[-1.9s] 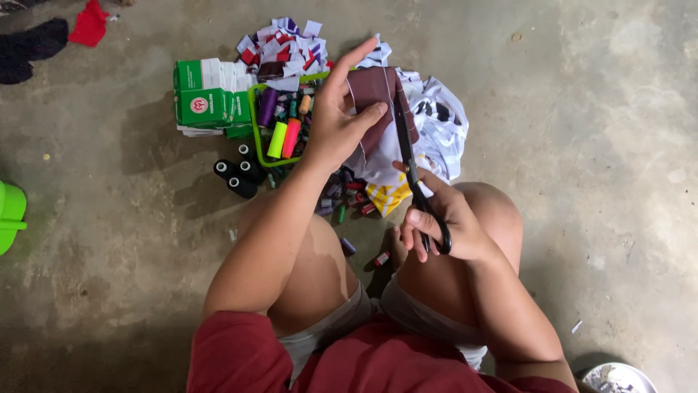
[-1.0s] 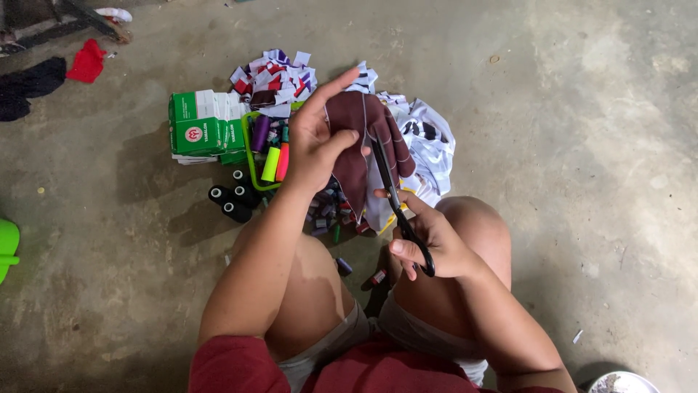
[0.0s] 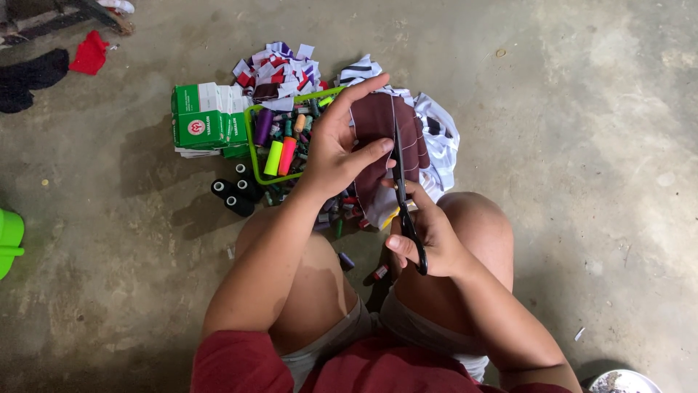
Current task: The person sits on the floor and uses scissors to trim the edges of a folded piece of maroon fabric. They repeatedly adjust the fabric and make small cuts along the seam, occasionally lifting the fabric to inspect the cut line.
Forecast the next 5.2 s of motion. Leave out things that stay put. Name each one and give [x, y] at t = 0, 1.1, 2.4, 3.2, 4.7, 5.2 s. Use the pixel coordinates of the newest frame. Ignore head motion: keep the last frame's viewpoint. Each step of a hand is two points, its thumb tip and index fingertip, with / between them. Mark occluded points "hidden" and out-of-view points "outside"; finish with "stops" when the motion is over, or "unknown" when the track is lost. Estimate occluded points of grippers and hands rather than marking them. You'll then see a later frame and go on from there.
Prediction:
black scissors: [402, 199] [407, 190] [413, 191] [412, 187] [407, 182] [441, 163]
maroon fabric with white lines: [384, 144] [385, 151] [396, 151] [394, 151] [391, 149] [375, 160]
left hand: [395, 139]/[386, 80] [397, 147]/[396, 78] [407, 154]/[405, 89] [405, 151]/[403, 89] [404, 152]/[401, 91] [378, 121]/[381, 106]
right hand: [387, 239]/[383, 185] [391, 233]/[391, 181] [394, 232]/[396, 177] [394, 223]/[396, 179] [385, 221]/[392, 181] [394, 200]/[435, 149]

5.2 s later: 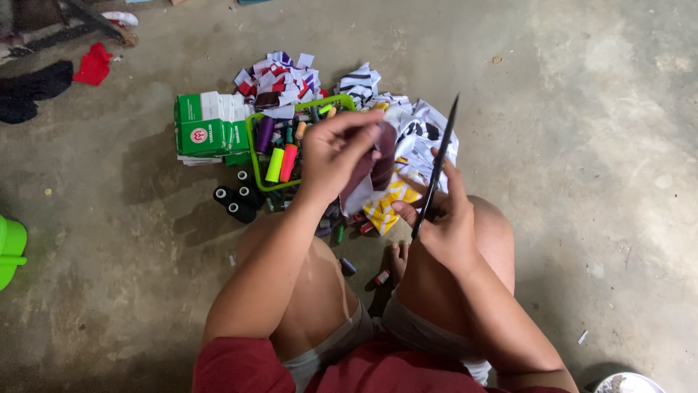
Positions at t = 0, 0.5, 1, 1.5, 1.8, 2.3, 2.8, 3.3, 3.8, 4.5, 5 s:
black scissors: [437, 167] [448, 159] [474, 145] [447, 149] [467, 140] [463, 143] [464, 136] [465, 135] [506, 65] [472, 82] [463, 86]
maroon fabric with white lines: [373, 164] [393, 205] [396, 194] [394, 204] [391, 206] [397, 188] [387, 176] [389, 191] [390, 151] [384, 160] [391, 164]
left hand: [376, 126]/[378, 112] [383, 178]/[397, 164] [392, 177]/[408, 156] [383, 176]/[393, 175] [396, 162]/[403, 159] [397, 155]/[399, 135] [385, 154]/[405, 106] [383, 144]/[399, 131] [401, 124]/[405, 78] [381, 126]/[386, 75] [400, 149]/[410, 110]
right hand: [392, 203]/[432, 153] [411, 195]/[445, 152] [426, 175]/[470, 135] [417, 187]/[445, 144] [416, 173]/[462, 133] [416, 176]/[459, 138] [413, 169]/[459, 117] [416, 166]/[455, 124] [439, 109]/[494, 52] [412, 120]/[453, 90] [411, 119]/[445, 89]

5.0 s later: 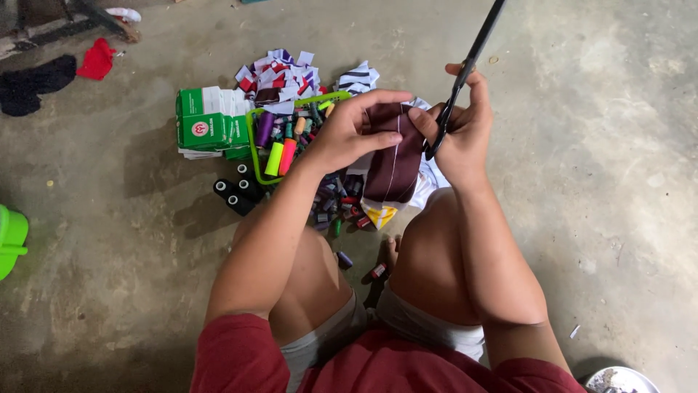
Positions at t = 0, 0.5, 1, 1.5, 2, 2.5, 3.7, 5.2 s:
black scissors: [462, 74] [457, 76] [422, 101] [392, 165] [396, 167] [394, 167] [395, 166] [471, 141]
maroon fabric with white lines: [393, 153] [388, 145] [352, 115] [351, 102] [371, 121] [373, 123] [373, 124] [390, 150]
left hand: [401, 137]/[411, 99] [390, 121]/[390, 71] [364, 101]/[347, 40] [364, 93]/[343, 24] [383, 122]/[370, 42] [386, 127]/[370, 44] [388, 130]/[370, 42] [410, 138]/[421, 104]
right hand: [412, 108]/[445, 78] [412, 107]/[443, 75] [423, 144]/[422, 84] [416, 200]/[387, 154] [406, 211]/[393, 149] [391, 213]/[398, 147] [386, 208]/[398, 149] [399, 175]/[452, 131]

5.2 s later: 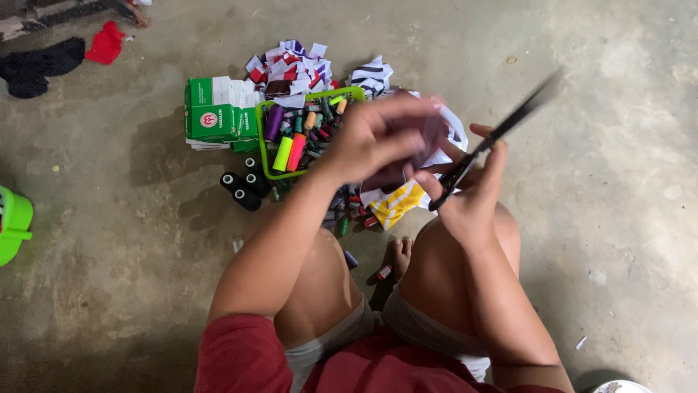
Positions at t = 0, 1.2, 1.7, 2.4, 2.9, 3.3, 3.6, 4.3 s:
black scissors: [487, 142] [476, 131] [448, 142] [407, 183] [404, 186] [410, 183] stops
maroon fabric with white lines: [404, 147] [407, 150] [391, 139] [372, 113] [377, 111] [396, 127] stops
left hand: [424, 137]/[438, 101] [392, 146]/[425, 72] [392, 131]/[403, 57] [382, 108]/[354, 29] [390, 123]/[367, 30] [405, 142]/[391, 45] [406, 147]/[394, 46] [411, 145]/[393, 42]
right hand: [410, 174]/[468, 130] [425, 169]/[462, 124] [407, 179]/[433, 138] [401, 217]/[391, 175] [420, 232]/[384, 177] [406, 232]/[387, 176] [399, 231]/[390, 179] [397, 220]/[395, 168]

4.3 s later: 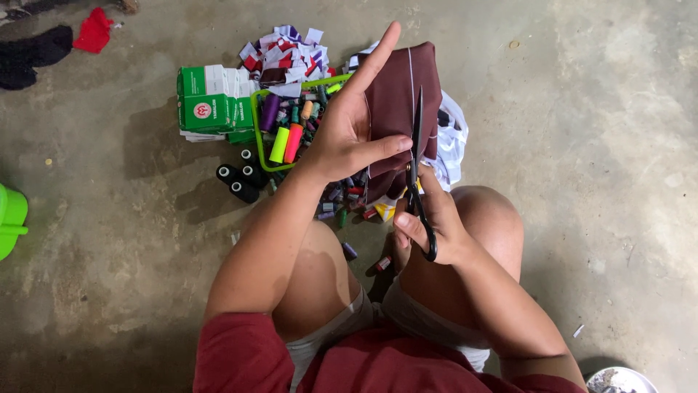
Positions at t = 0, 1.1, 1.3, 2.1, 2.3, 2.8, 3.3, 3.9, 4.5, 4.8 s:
maroon fabric with white lines: [401, 116] [401, 115] [402, 114] [405, 118] [407, 122] [409, 123] [407, 123] [399, 131] [390, 126] [395, 130]
left hand: [415, 137]/[396, 27] [414, 138]/[396, 25] [415, 137]/[395, 24] [417, 145]/[406, 25] [420, 150]/[408, 29] [421, 150]/[413, 33] [419, 150]/[410, 37] [407, 110]/[414, 60] [406, 119]/[402, 45] [411, 126]/[403, 44]
right hand: [399, 215]/[397, 161] [396, 210]/[396, 164] [396, 209]/[397, 158] [402, 211]/[403, 163] [403, 213]/[403, 163] [403, 210]/[406, 161] [399, 208]/[405, 161] [397, 215]/[394, 174] stops

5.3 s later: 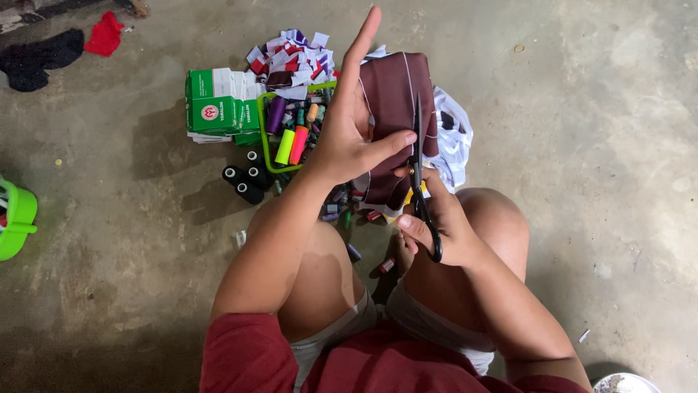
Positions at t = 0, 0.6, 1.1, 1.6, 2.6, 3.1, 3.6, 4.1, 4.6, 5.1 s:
maroon fabric with white lines: [397, 122] [399, 125] [400, 125] [401, 124] [388, 122] [383, 123] [390, 129] [403, 135] stops
left hand: [420, 131]/[375, 18] [419, 137]/[381, 20] [418, 135]/[382, 21] [416, 138]/[384, 19] [395, 101]/[390, 43] [401, 107]/[358, 14] [412, 123]/[367, 16] [422, 131]/[376, 19] stops

